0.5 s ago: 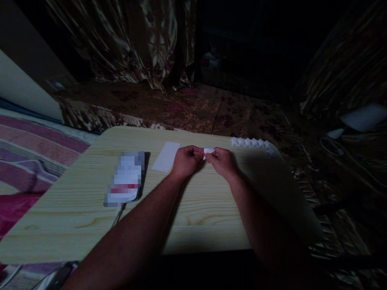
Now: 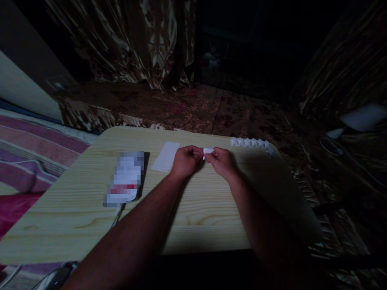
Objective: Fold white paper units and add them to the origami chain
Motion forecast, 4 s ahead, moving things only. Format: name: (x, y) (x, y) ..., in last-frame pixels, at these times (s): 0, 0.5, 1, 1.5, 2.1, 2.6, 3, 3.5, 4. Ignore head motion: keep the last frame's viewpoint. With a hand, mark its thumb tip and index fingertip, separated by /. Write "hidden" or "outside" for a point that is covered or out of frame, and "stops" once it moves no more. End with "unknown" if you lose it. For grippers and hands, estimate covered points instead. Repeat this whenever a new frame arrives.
right hand: (206, 155)/(209, 158) (205, 156)/(208, 159) (203, 156)/(208, 157) (206, 154)/(205, 152) (209, 152)/(208, 154) stops

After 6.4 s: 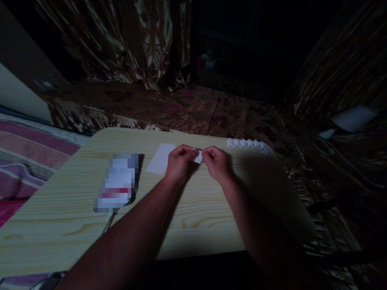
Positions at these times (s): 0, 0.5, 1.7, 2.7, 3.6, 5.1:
left hand: (198, 152)/(195, 151) (199, 152)/(198, 153) (204, 157)/(200, 159) (206, 159)/(201, 162) (202, 155)/(201, 154) (200, 153)/(200, 147)

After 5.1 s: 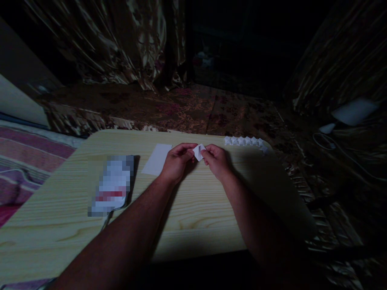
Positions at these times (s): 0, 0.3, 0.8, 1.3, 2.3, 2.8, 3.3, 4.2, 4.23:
left hand: (195, 152)/(196, 147) (197, 154)/(195, 147) (193, 149)/(193, 144) (206, 160)/(203, 148) (197, 155)/(197, 150) stops
right hand: (201, 150)/(203, 155) (203, 149)/(204, 153) (200, 152)/(204, 145) (203, 150)/(203, 152) (205, 153)/(203, 152) (202, 153)/(202, 151) (200, 156)/(201, 152) (204, 150)/(204, 152) (204, 150)/(204, 152)

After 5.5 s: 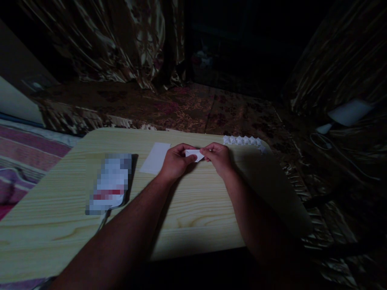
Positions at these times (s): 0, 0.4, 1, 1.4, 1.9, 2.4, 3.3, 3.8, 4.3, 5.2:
folded white paper unit: (195, 155) (195, 152) (195, 145) (197, 146) (198, 148) stops
left hand: (199, 157)/(195, 151) (198, 154)/(194, 149) (192, 148)/(193, 150) (195, 151)/(196, 153) (196, 153)/(196, 150) (194, 152)/(194, 153) (193, 153)/(193, 154) (196, 152)/(194, 153) stops

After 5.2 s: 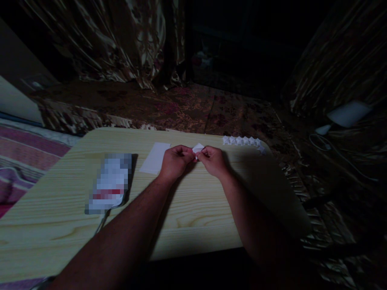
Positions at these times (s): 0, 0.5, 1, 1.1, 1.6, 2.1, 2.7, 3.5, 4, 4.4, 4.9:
right hand: (198, 153)/(198, 157) (199, 155)/(199, 158) (199, 155)/(198, 158) (199, 155)/(197, 158) (198, 156)/(197, 158) (198, 155)/(197, 158) (196, 155)/(202, 149) (198, 154)/(197, 154) stops

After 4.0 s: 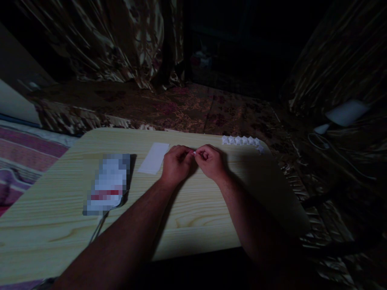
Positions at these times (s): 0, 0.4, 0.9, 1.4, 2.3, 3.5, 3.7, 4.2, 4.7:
left hand: (193, 154)/(194, 154) (193, 155)/(194, 154) (194, 152)/(193, 151) (194, 152)/(192, 151) (194, 152)/(190, 147) (194, 153)/(190, 149) (193, 151)/(189, 148) (193, 151)/(189, 147) (196, 153)/(192, 148)

